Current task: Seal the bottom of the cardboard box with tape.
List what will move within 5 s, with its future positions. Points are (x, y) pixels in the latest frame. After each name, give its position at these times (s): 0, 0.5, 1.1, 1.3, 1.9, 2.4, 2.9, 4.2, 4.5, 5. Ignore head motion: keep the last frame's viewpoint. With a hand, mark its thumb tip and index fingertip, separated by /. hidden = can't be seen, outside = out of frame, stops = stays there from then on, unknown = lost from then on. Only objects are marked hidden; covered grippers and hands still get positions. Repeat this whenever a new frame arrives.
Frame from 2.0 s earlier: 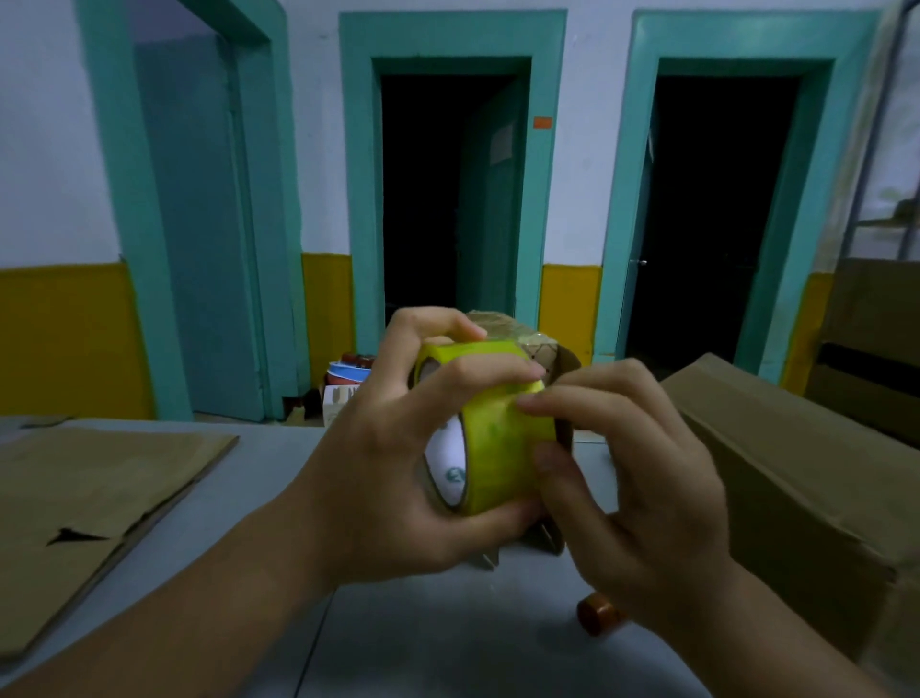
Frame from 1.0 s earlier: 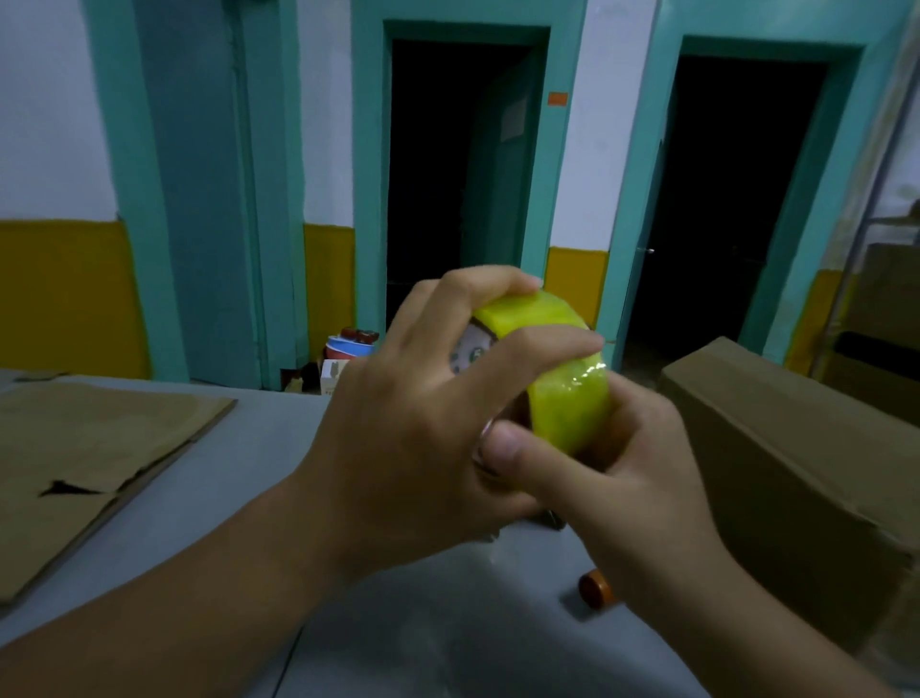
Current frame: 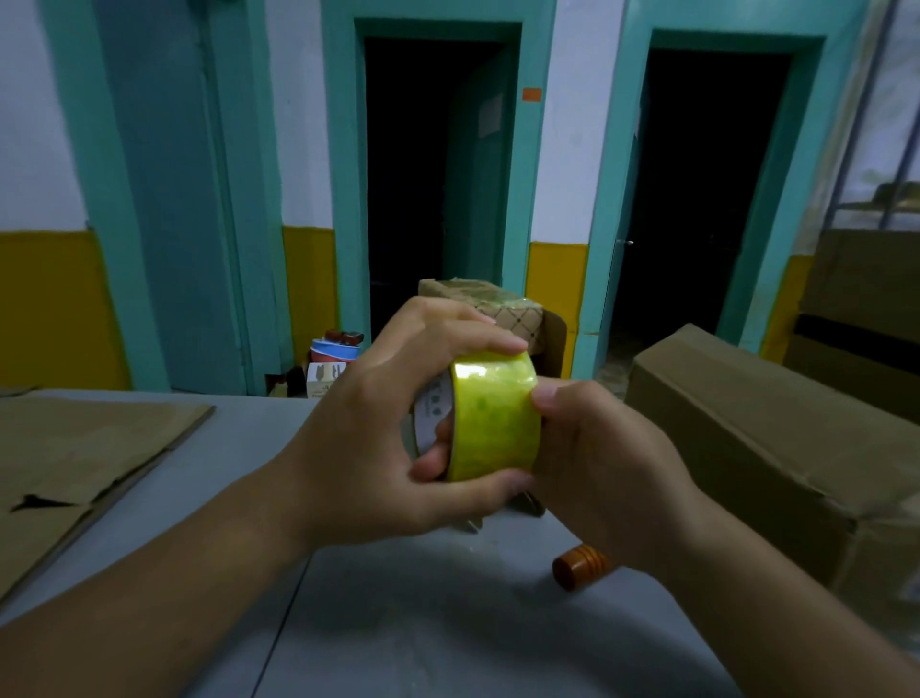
yellow packing tape roll: (480, 414) (488, 409) (484, 416) (494, 427) (491, 428) (480, 407) (458, 477) (456, 537) (454, 546) (468, 567)
left hand: (526, 476)/(516, 340) (531, 483)/(519, 345) (515, 499)/(509, 335) (535, 515)/(520, 347) (538, 435)/(521, 344) (485, 400)/(489, 326) (448, 457)/(470, 487) (456, 497)/(454, 559) (445, 510)/(461, 566) (444, 550)/(496, 578)
right hand: (520, 394)/(444, 387) (527, 412)/(453, 408) (501, 449)/(454, 421) (515, 442)/(471, 421) (502, 479)/(465, 437) (549, 414)/(507, 423) (494, 447)/(461, 458) (469, 514)/(422, 452) (476, 494)/(425, 449) (473, 578)/(455, 484)

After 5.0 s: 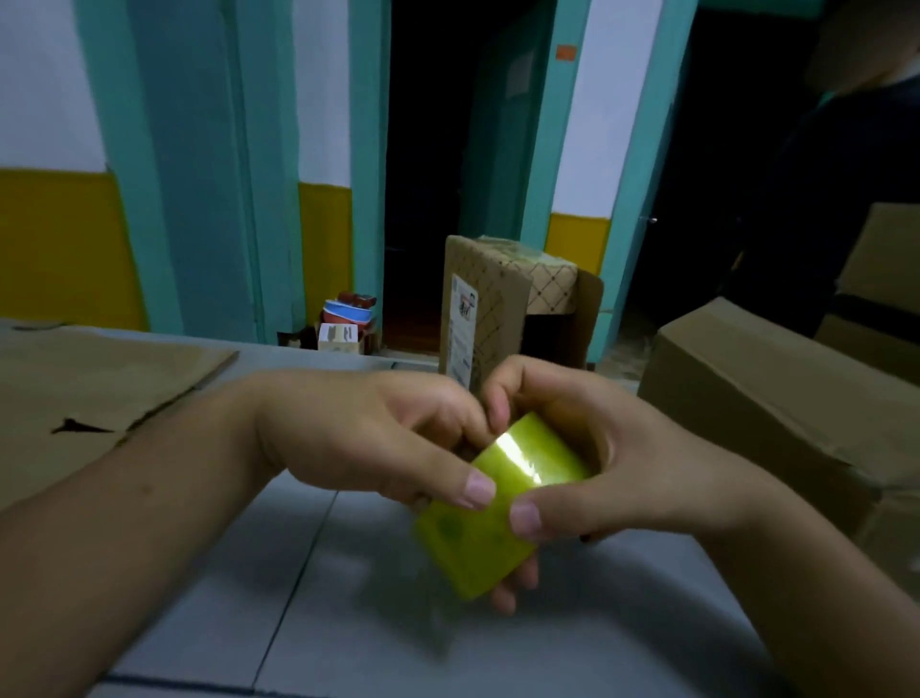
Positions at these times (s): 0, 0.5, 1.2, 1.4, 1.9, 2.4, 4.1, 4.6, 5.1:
yellow packing tape roll: (500, 505) (474, 509) (442, 506) (434, 523) (435, 525) (436, 525) (390, 484) (376, 480) (373, 478)
left hand: (476, 490)/(526, 517) (472, 487)/(523, 531) (446, 494)/(460, 520) (429, 510)/(460, 536) (433, 513)/(462, 536) (438, 518)/(463, 543) unknown
right hand: (506, 514)/(492, 427) (509, 511)/(477, 440) (442, 522)/(423, 446) (434, 532)/(403, 469) (440, 535)/(408, 477) (452, 541)/(413, 482) (415, 509)/(397, 440) (423, 512)/(380, 431) (379, 495)/(384, 432)

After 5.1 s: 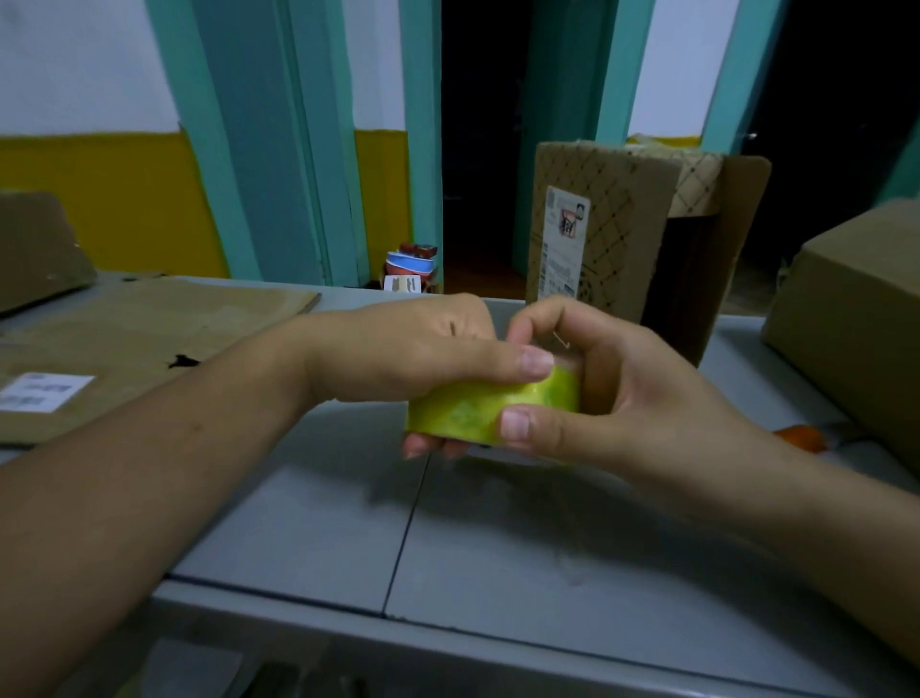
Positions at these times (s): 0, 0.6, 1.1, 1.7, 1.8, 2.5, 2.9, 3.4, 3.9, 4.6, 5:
yellow packing tape roll: (493, 406) (492, 406) (532, 407) (518, 404) (514, 404) (516, 402) (510, 402) (494, 390) (473, 396) (477, 386) (477, 386)
left hand: (551, 364)/(491, 430) (532, 351)/(504, 386) (529, 424)/(523, 407) (487, 407)/(492, 394) (456, 407)/(490, 397) (551, 312)/(523, 386) (542, 335)/(527, 378) (493, 311)/(490, 350) (507, 336)/(487, 363) (510, 307)/(497, 348) (508, 302)/(485, 342)
right hand: (505, 424)/(500, 357) (540, 419)/(490, 318) (517, 377)/(529, 356) (579, 372)/(526, 358) (578, 369)/(518, 356) (535, 368)/(519, 329) (561, 370)/(509, 330) (554, 375)/(511, 307) (552, 407)/(525, 359) (557, 375)/(530, 342) (554, 374)/(530, 345)

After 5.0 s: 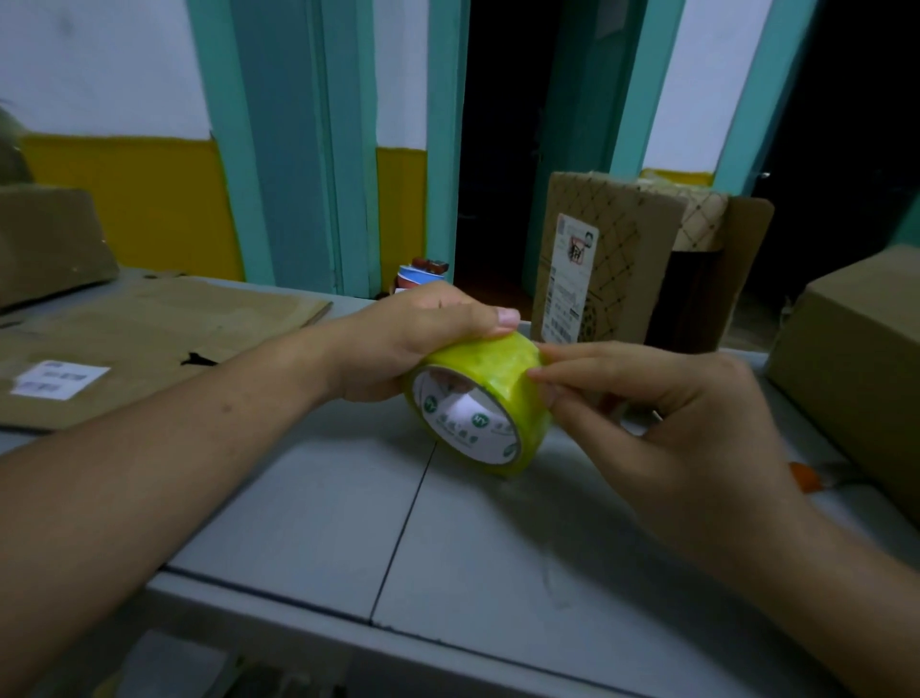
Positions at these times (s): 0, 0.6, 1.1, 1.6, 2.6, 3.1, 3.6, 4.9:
left hand: (513, 323)/(489, 359) (509, 319)/(486, 360) (505, 320)/(460, 365) (504, 323)/(469, 365) (503, 318)/(470, 362) (499, 316)/(502, 370) (506, 323)/(485, 368) (501, 318)/(518, 349)
right hand: (554, 395)/(532, 365) (536, 427)/(510, 408) (522, 416)/(528, 359) (548, 372)/(537, 360) (553, 368)/(541, 352) (550, 372)/(542, 363) (547, 385)/(536, 366) (550, 369)/(539, 359)

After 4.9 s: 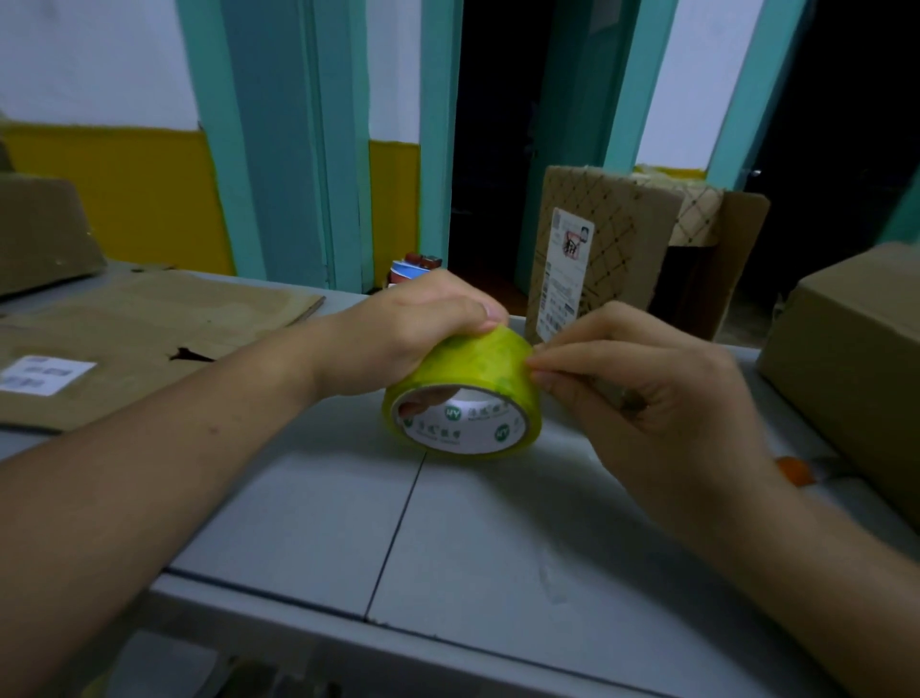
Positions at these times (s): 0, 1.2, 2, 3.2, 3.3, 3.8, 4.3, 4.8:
left hand: (496, 313)/(514, 344) (494, 312)/(502, 366) (503, 328)/(478, 373) (500, 324)/(498, 309) (483, 336)/(482, 328) (490, 330)/(488, 334) (500, 317)/(501, 334) (497, 312)/(503, 346)
right hand: (546, 365)/(534, 354) (538, 377)/(530, 359) (556, 378)/(554, 386) (542, 383)/(552, 361) (544, 384)/(555, 364) (552, 369)/(560, 357) (544, 398)/(551, 390) (548, 366)/(532, 348)

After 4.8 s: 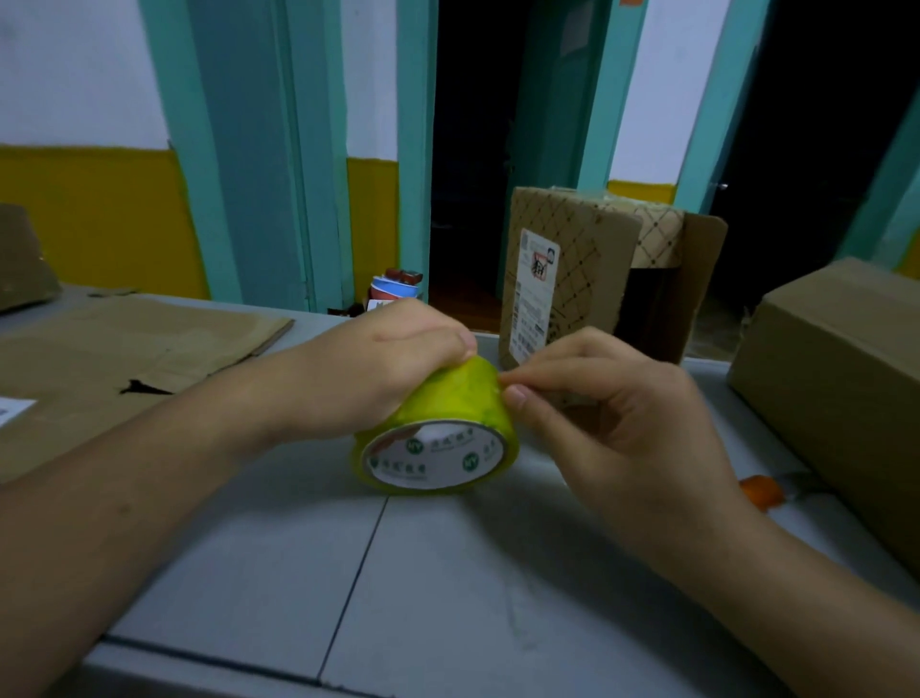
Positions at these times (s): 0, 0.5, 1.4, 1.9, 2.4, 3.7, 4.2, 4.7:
left hand: (462, 338)/(468, 375) (487, 361)/(474, 425) (472, 358)/(474, 409) (485, 351)/(485, 408) (480, 361)/(447, 410) (486, 357)/(439, 399) (500, 366)/(489, 411) (491, 359)/(494, 418)
right hand: (513, 395)/(497, 376) (506, 411)/(502, 412) (523, 397)/(529, 374) (503, 412)/(513, 356) (508, 413)/(506, 415) (505, 416)/(500, 414) (508, 414)/(509, 434) (520, 417)/(519, 414)

